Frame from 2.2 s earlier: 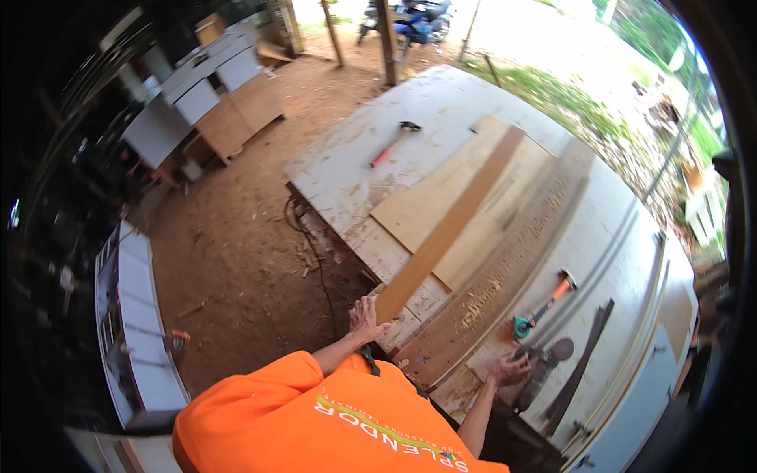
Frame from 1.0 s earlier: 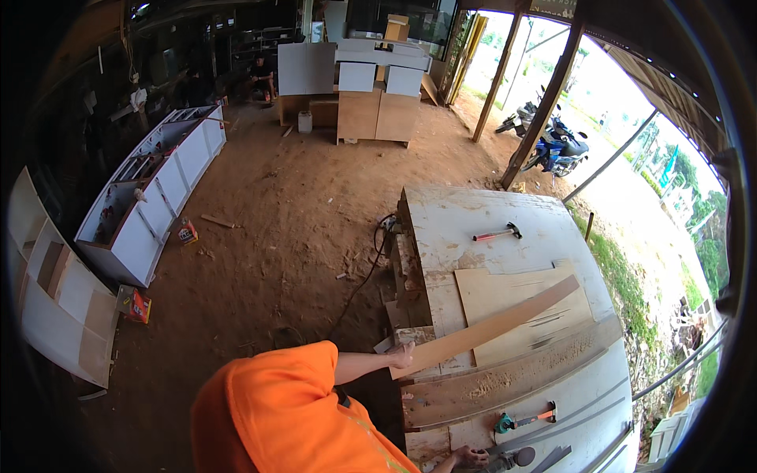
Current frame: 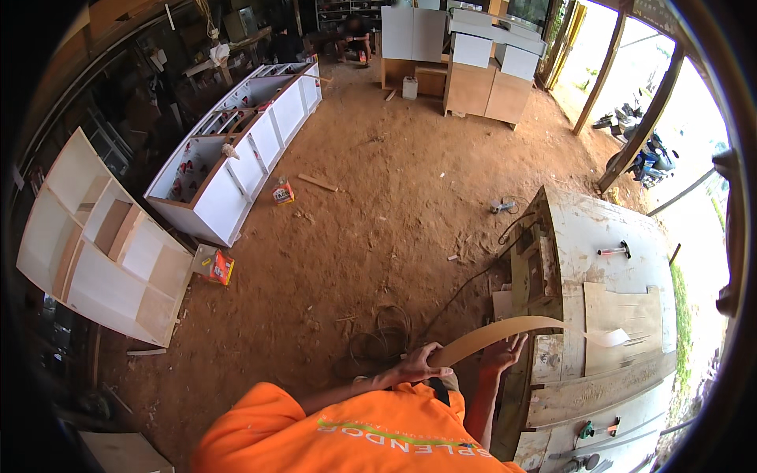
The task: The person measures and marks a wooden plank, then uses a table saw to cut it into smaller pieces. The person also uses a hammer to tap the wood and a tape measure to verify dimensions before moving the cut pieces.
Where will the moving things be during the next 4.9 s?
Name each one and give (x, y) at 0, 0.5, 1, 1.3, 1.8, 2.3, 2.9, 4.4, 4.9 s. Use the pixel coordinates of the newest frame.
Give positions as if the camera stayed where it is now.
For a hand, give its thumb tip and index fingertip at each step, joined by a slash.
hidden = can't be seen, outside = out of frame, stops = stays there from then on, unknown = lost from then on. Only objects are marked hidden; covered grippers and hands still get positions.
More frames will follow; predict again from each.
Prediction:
wood-grain laminate strip with grey back: (532, 323) (521, 281) (438, 112) (422, 93) (382, 82) (333, 66) (327, 48) (320, 40) (326, 32)
left hand: (449, 372)/(444, 355) (439, 340)/(432, 324) (384, 247)/(378, 248) (320, 239)/(322, 247) (330, 203)/(326, 208) (321, 81)/(325, 85) (309, 59)/(316, 68) (320, 31)/(327, 30) (329, 30)/(328, 33)
right hand: (530, 341)/(522, 322) (492, 284)/(501, 278) (415, 156)/(429, 135) (402, 130)/(411, 117) (380, 103)/(381, 106) (345, 82)/(346, 77) (346, 55)/(344, 60) (354, 54)/(356, 57) (346, 37)/(346, 36)

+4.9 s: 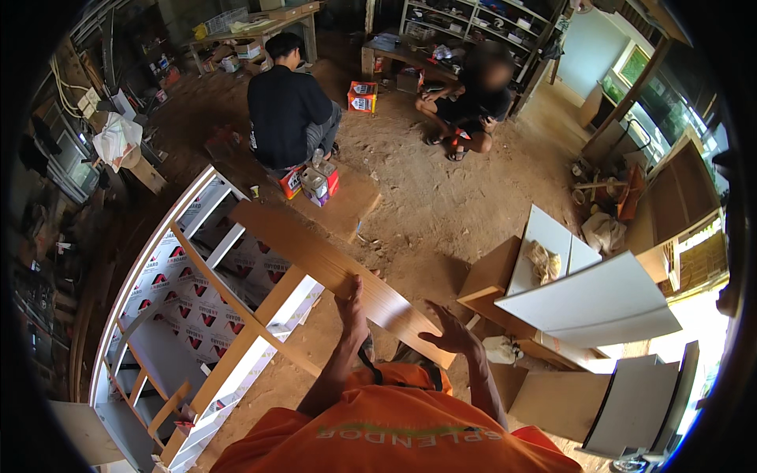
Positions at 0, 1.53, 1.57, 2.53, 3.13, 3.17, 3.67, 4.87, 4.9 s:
wood-grain laminate strip with grey back: (343, 276) (308, 182) (311, 182) (410, 251) outside outside outside hidden hidden
left hand: (358, 278)/(354, 269) (299, 194)/(314, 198) (299, 192)/(313, 196) (416, 306)/(419, 307) outside outside outside unknown
right hand: (418, 336)/(428, 300) (338, 170)/(335, 171) (340, 171)/(337, 171) (421, 335)/(458, 321) outside outside outside unknown

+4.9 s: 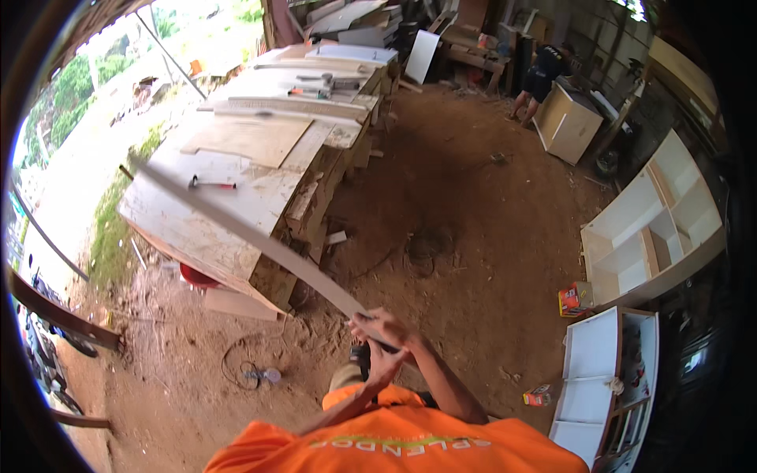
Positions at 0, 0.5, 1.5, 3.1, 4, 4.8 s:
wood-grain laminate strip with grey back: (290, 260) (304, 195) (293, 129) (239, 169) (247, 175) (247, 175)
left hand: (410, 347)/(377, 325) (319, 190)/(290, 209) (287, 132)/(271, 144) (251, 175)/(230, 186) (296, 162)/(279, 171) (318, 157)/(303, 166)
right hand: (354, 313)/(349, 323) (377, 200)/(376, 201) (406, 136)/(404, 137) (367, 119)/(366, 123) (362, 118)/(362, 117) (370, 109)/(374, 103)

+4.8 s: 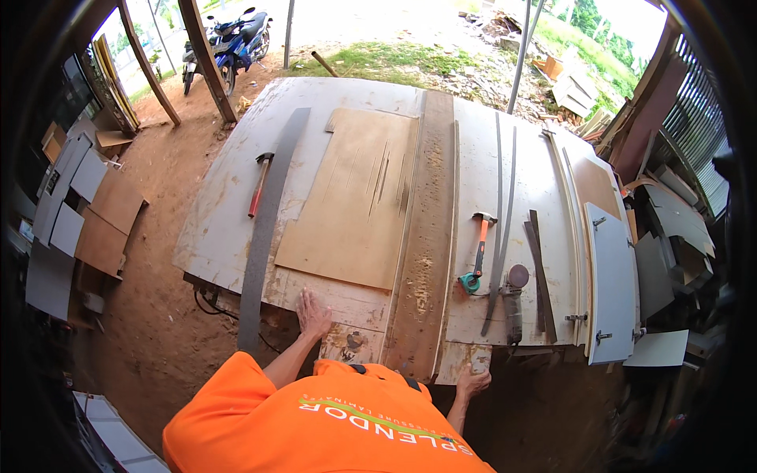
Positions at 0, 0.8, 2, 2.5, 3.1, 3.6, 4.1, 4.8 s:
long wooden plank jig with crosspiece: (427, 242) (422, 240) (432, 232) (427, 260) (399, 261) (396, 248) (384, 249) (384, 256)
claw hammer with orange and black handle: (481, 242) (481, 242) (481, 242) (481, 242) (481, 242) (481, 242) (477, 238) (430, 316)
left hand: (329, 311)/(309, 292) (319, 333)/(321, 345) (376, 350)/(375, 360) (377, 367)/(377, 369) (403, 294)/(381, 269) (400, 276)/(385, 256) (409, 275)/(385, 255) (408, 272)/(391, 262)
right hand: (469, 367)/(488, 370) (481, 357)/(478, 362) (485, 378)/(499, 388) (437, 427)/(451, 436) (337, 400)/(363, 418) (379, 366)/(383, 379) (468, 252)/(482, 249) (435, 315)/(421, 324)

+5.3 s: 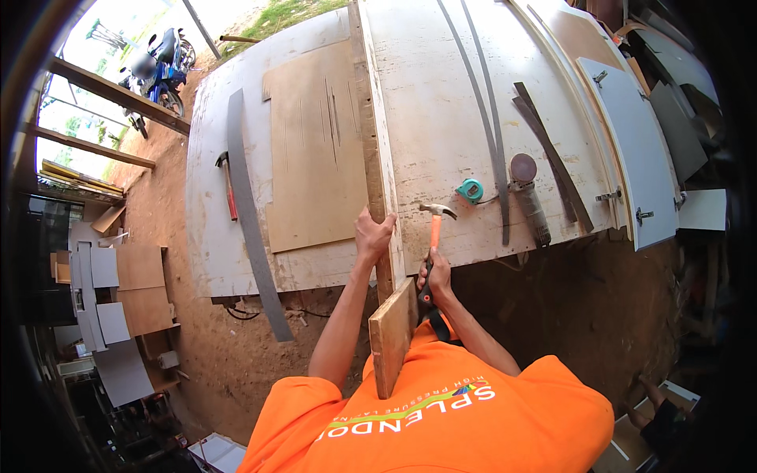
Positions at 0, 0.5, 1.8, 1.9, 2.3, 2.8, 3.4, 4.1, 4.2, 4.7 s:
long wooden plank jig with crosspiece: (380, 183) (379, 188) (378, 180) (377, 178) (375, 165) stops
claw hammer with orange and black handle: (433, 242) (420, 247) (432, 220) (435, 189) (410, 88) (398, 93) (391, 100) (396, 99) (399, 96) (407, 93)
left hand: (394, 212)/(381, 204) (391, 214)/(380, 207) (390, 214)/(376, 206) (390, 215)/(376, 208) (386, 215)/(372, 216) stops
right hand: (433, 246)/(423, 258) (423, 250)/(415, 265) (430, 216)/(427, 229) (433, 186)/(429, 199) (408, 83)/(402, 92) (398, 88)/(395, 98) (392, 95)/(389, 106) (398, 92)/(395, 102) (397, 91)/(394, 102) (405, 88)/(401, 98)

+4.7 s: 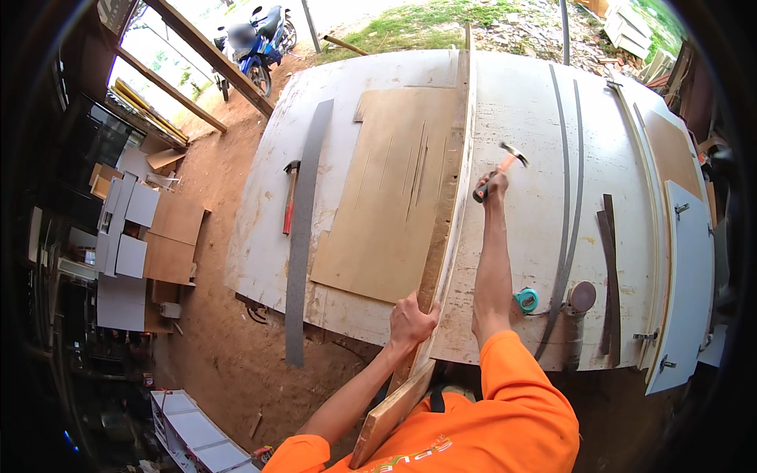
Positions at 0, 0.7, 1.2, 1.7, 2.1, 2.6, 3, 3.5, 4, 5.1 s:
long wooden plank jig with crosspiece: (445, 242) (444, 240) (443, 244) (442, 243) (442, 246) (441, 253) (460, 269) (478, 281) (486, 261) (485, 240)
claw hammer with orange and black handle: (499, 171) (487, 170) (499, 170) (499, 166) (594, 195) (583, 225) stops
left hand: (438, 301)/(421, 295) (434, 303)/(422, 297) (436, 301)/(422, 293) (432, 300)/(421, 293) (433, 299)/(424, 293) (431, 295)/(419, 291) (467, 307)/(450, 298) (486, 350)/(473, 341) (382, 371)/(360, 358) (396, 364)/(372, 350)
right hand: (499, 166)/(492, 175) (492, 166)/(483, 175) (498, 165)/(489, 175) (501, 161)/(496, 173) (587, 203)/(592, 204) (596, 232)/(603, 219) (514, 404)/(500, 393) (536, 430)/(528, 424) (536, 410)/(527, 413) (531, 382)/(541, 380)

